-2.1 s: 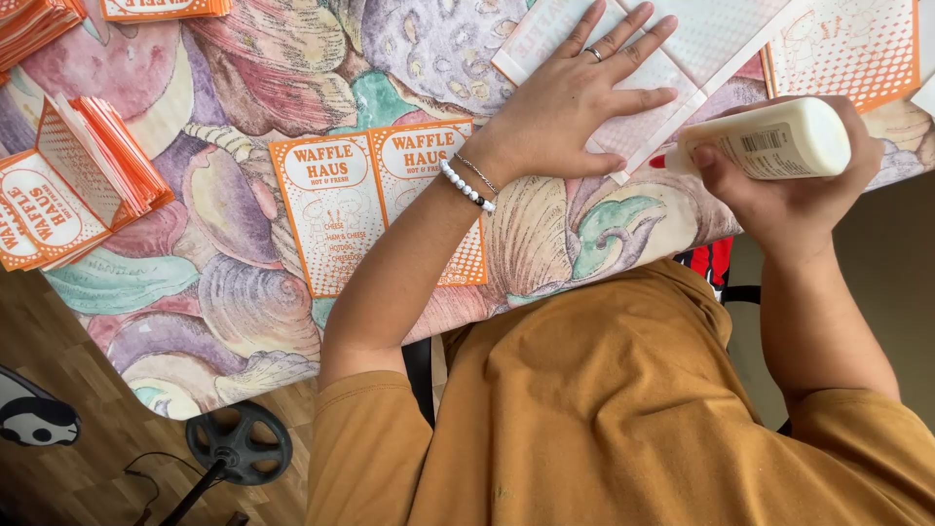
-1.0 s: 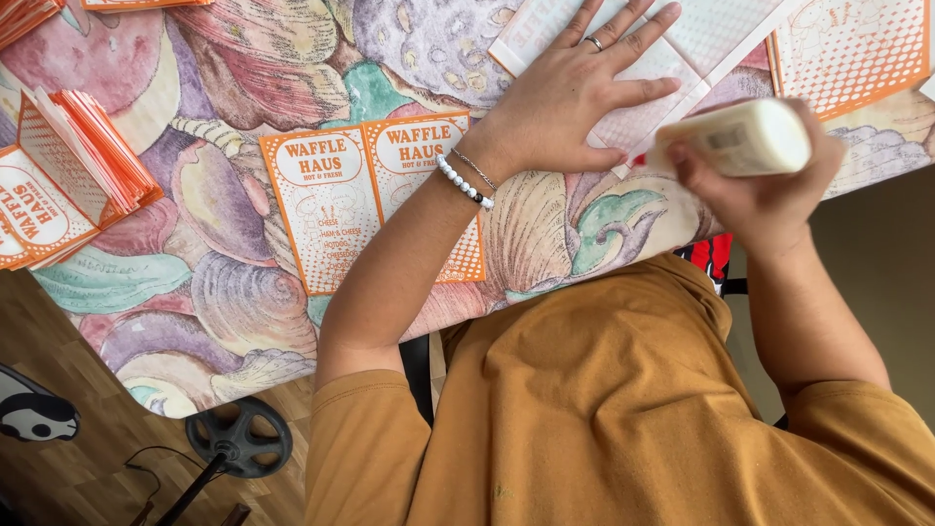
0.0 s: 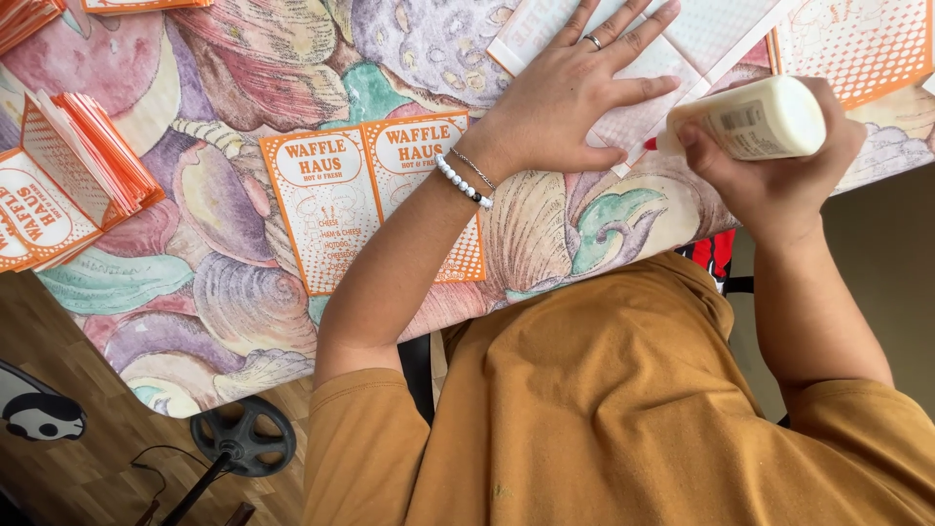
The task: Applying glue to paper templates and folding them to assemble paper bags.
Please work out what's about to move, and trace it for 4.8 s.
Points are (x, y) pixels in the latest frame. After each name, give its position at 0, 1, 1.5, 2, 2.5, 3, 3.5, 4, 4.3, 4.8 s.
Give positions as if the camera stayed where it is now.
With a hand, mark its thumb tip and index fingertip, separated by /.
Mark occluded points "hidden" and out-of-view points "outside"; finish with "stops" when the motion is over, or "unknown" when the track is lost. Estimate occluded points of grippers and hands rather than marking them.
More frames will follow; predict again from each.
white glue bottle with red nozzle: (741, 123) (811, 72) (768, 106) (779, 99) (739, 135) (716, 156) (751, 125) (853, 69) (839, 54) (894, 54)
right hand: (687, 125)/(765, 112) (752, 71)/(863, 35) (711, 107)/(789, 82) (724, 99)/(806, 82) (682, 138)/(755, 105) (660, 157)/(738, 123) (699, 135)/(833, 101) (796, 61)/(880, 45) (779, 52)/(924, 4) (852, 26)/outside

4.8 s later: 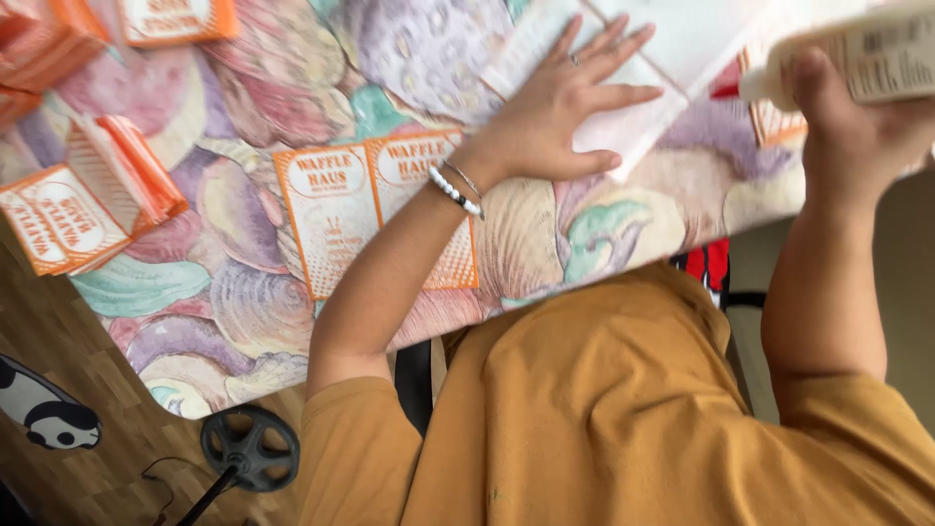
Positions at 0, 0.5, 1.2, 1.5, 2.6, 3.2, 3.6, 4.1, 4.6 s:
white glue bottle with red nozzle: (855, 64) (888, 86) (709, 139) (662, 146) (670, 154) (697, 141) (734, 122) (700, 138) (785, 93)
large orange-and-white paper bag template: (654, 58) (644, 65) (628, 76) (624, 72) (650, 76) (654, 74) (655, 75) (652, 71) (643, 78)
right hand: (814, 39)/(878, 4) (908, 68)/(934, 34) (663, 140)/(729, 122) (614, 150)/(675, 124) (619, 152)/(680, 127) (647, 144)/(745, 120) (693, 125)/(808, 104) (655, 139)/(745, 111) (744, 79)/(790, 66)

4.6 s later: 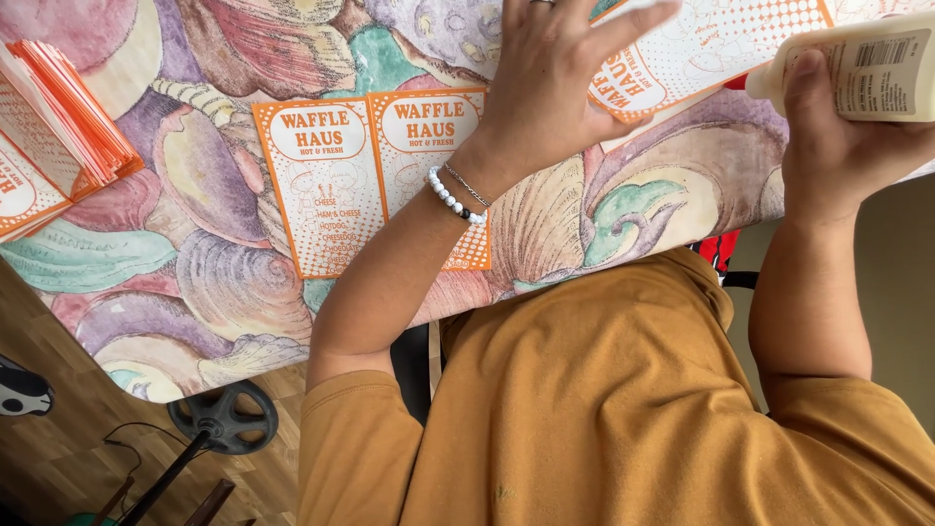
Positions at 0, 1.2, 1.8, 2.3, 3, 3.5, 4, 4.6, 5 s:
white glue bottle with red nozzle: (859, 73) (814, 94) (863, 67) (874, 62) (889, 55) (842, 71) (853, 75) outside (908, 135)
large orange-and-white paper bag template: (701, 44) (688, 54) (687, 55) (687, 57) (685, 59) (681, 60) (688, 59) (716, 37) (712, 29)
left hand: (640, 117)/(659, 13) (626, 28)/(600, 48) (625, 32)/(599, 49) (625, 32)/(597, 53) (625, 30)/(600, 51) (624, 32)/(600, 50) (618, 42)/(596, 54) (662, 124)/(632, 84) (691, 10)/outside
right hand: (815, 53)/(869, 41) (766, 87)/(916, 85) (820, 46)/(888, 50) unknown

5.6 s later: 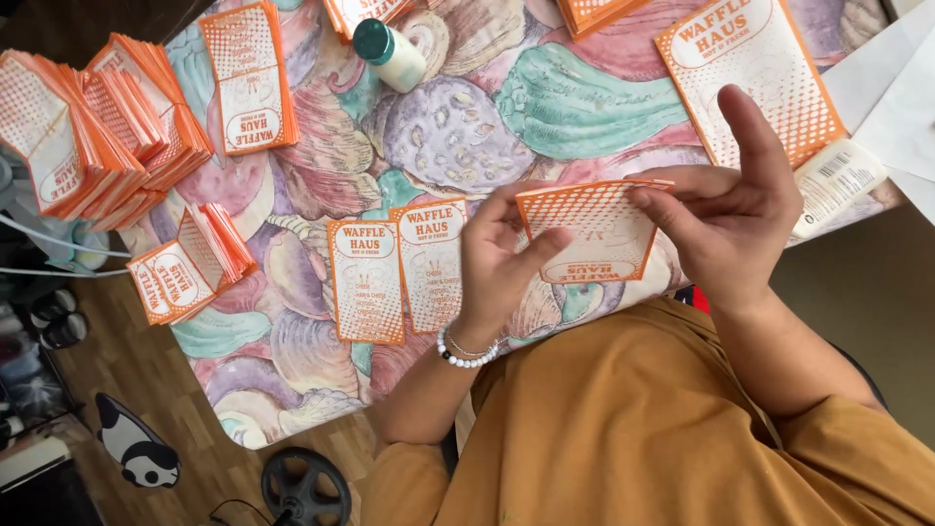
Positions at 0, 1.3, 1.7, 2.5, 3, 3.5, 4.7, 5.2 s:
large orange-and-white paper bag template: (592, 231) (554, 224) (573, 230) (602, 175) (602, 174) (608, 183) (595, 182) (607, 154)
left hand: (569, 224)/(551, 193) (519, 231)/(522, 224) (476, 234)/(470, 220) (477, 204)/(471, 193) (469, 199)/(466, 189) (472, 211)/(467, 200) (493, 208)/(495, 202) (487, 202)/(485, 193)
right hand: (641, 195)/(737, 98) (549, 227)/(557, 153) (628, 258)/(689, 103) (699, 131)/(754, 54) (695, 117)/outside (706, 123)/outside (650, 126)/(667, 123) (642, 186)/(732, 106)

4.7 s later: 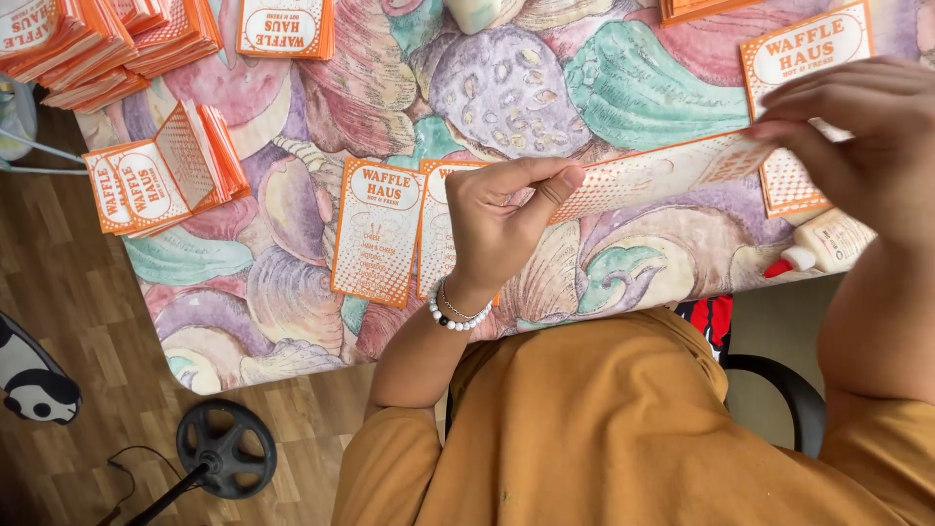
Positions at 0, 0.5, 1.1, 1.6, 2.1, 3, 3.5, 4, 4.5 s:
white glue bottle with red nozzle: (833, 241) (833, 241) (833, 241) (833, 241) (833, 241) (833, 241) (841, 225) (820, 224) (517, 195)
large orange-and-white paper bag template: (657, 171) (668, 147) (740, 137) (797, 129) stops
orange-and-white Waffle Haus paper bag template: (444, 231) (444, 231) (462, 226) (458, 226) (553, 186) (621, 89) (615, 103) (605, 109) (602, 111)
left hand: (577, 170)/(576, 165) (554, 166)/(551, 156) (511, 280)/(490, 215) (507, 225)/(484, 201) (527, 160)/(489, 99) (602, 166)/(633, 157) (598, 169)/(631, 148) (595, 169)/(631, 142) (598, 176)/(626, 139)
right hand: (744, 122)/(759, 123) (705, 185)/(812, 123) unknown

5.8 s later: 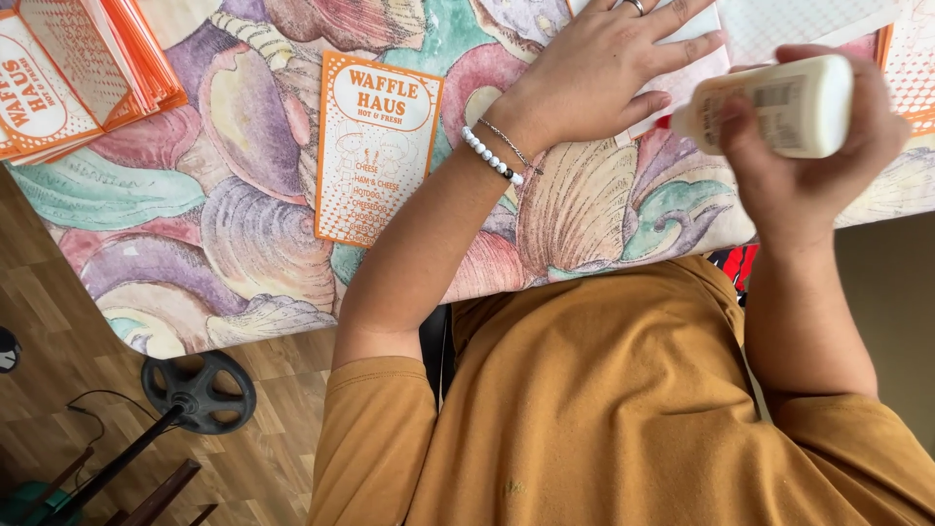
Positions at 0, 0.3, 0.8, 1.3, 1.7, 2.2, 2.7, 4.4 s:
white glue bottle with red nozzle: (765, 110) (783, 103) (768, 111) (745, 115) (859, 71) (876, 73) (899, 69) hidden
orange-and-white Waffle Haus paper bag template: (730, 32) (730, 30) (727, 34) (729, 37) (726, 44) (729, 45) (731, 46) (676, 30)
left hand: (664, 100)/(723, 39) (666, 101)/(722, 38) (667, 103)/(721, 36) (671, 101)/(720, 36) (670, 98)/(720, 37) (667, 102)/(720, 40) (666, 100)/(718, 42) outside
right hand: (735, 95)/(781, 61) (751, 93)/(803, 56) (732, 94)/(785, 64) (715, 104)/(763, 72) (840, 50)/(895, 17) (858, 52)/(907, 21) (932, 54)/(923, 48) unknown

